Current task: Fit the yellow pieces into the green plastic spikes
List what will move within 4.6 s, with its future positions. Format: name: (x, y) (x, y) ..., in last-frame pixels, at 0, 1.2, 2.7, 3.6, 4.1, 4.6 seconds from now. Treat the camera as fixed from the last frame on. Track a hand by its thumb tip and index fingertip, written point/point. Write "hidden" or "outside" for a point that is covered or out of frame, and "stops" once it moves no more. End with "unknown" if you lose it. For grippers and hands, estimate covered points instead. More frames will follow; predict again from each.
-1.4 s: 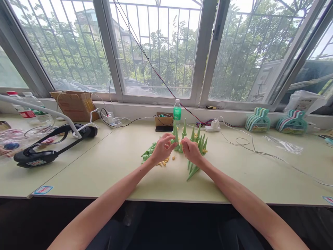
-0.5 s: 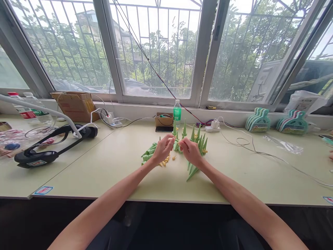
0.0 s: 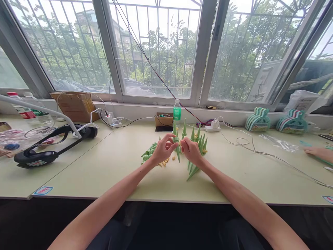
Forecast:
green plastic spike: (177, 148) (175, 142) (176, 138) (176, 139) (176, 143) (177, 144)
left hand: (178, 144)/(176, 138) (178, 145)/(177, 139) (177, 144)/(175, 138) (174, 141)/(176, 143) (174, 137)/(175, 142) (177, 139)/(176, 141)

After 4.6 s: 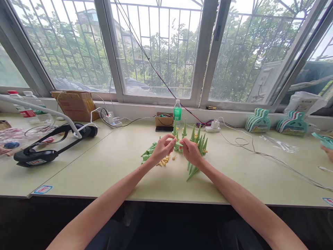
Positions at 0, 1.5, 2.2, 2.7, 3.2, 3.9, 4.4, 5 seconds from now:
left hand: (177, 140)/(176, 141) (178, 144)/(176, 137) (172, 135)/(173, 138) (176, 139)/(177, 141) (178, 145)/(177, 140) (180, 148)/(177, 135) (179, 147)/(179, 138) (179, 144)/(178, 143)

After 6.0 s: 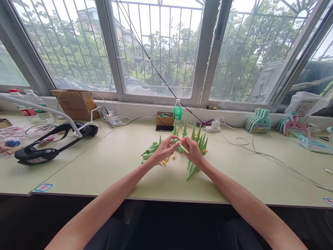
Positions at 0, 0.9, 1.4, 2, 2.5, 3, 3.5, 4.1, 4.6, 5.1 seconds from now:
green plastic spike: (180, 145) (178, 147) (177, 145) (174, 142) (174, 140) (176, 138) (174, 142) (176, 142) (177, 139) (178, 138)
left hand: (180, 143)/(181, 141) (181, 148)/(179, 140) (180, 149)/(180, 141) (178, 147)/(179, 140) (178, 144)/(176, 136) (179, 143)/(175, 137) (174, 135)/(175, 138) (176, 138)/(175, 137) (178, 143)/(176, 136) (180, 146)/(175, 137)

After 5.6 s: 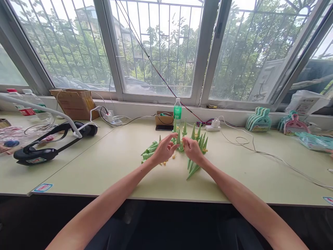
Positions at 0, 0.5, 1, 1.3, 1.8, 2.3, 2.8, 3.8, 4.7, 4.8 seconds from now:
green plastic spike: (178, 138) (177, 139) (178, 143) (179, 145) (179, 146) (178, 144) (177, 142) (178, 139) (176, 143) (176, 143)
left hand: (179, 145)/(180, 137) (173, 134)/(175, 137) (177, 139)/(177, 139) (179, 143)/(177, 139) (181, 148)/(178, 139) (180, 147)/(178, 138) (180, 148)/(178, 139) (178, 143)/(174, 139) (177, 138)/(175, 147) (177, 138)/(176, 146)

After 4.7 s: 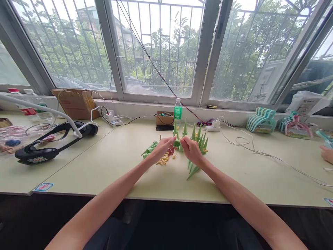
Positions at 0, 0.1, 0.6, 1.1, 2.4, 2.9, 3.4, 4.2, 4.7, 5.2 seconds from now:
left hand: (177, 138)/(175, 147) (177, 138)/(176, 147) (179, 142)/(176, 146) (180, 145)/(179, 144) (174, 136)/(176, 136) (179, 140)/(178, 140) (180, 143)/(178, 139) (181, 146)/(180, 139) (180, 145)/(178, 138) (177, 138)/(176, 135)

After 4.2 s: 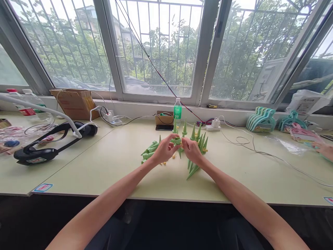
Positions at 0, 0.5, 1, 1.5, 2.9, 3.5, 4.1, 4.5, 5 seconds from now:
left hand: (180, 145)/(180, 139) (180, 145)/(178, 138) (177, 137)/(175, 135) (177, 136)/(177, 139) (179, 141)/(177, 135) (181, 146)/(177, 134) (181, 146)/(180, 134) (180, 146)/(182, 138) (176, 136)/(175, 139)

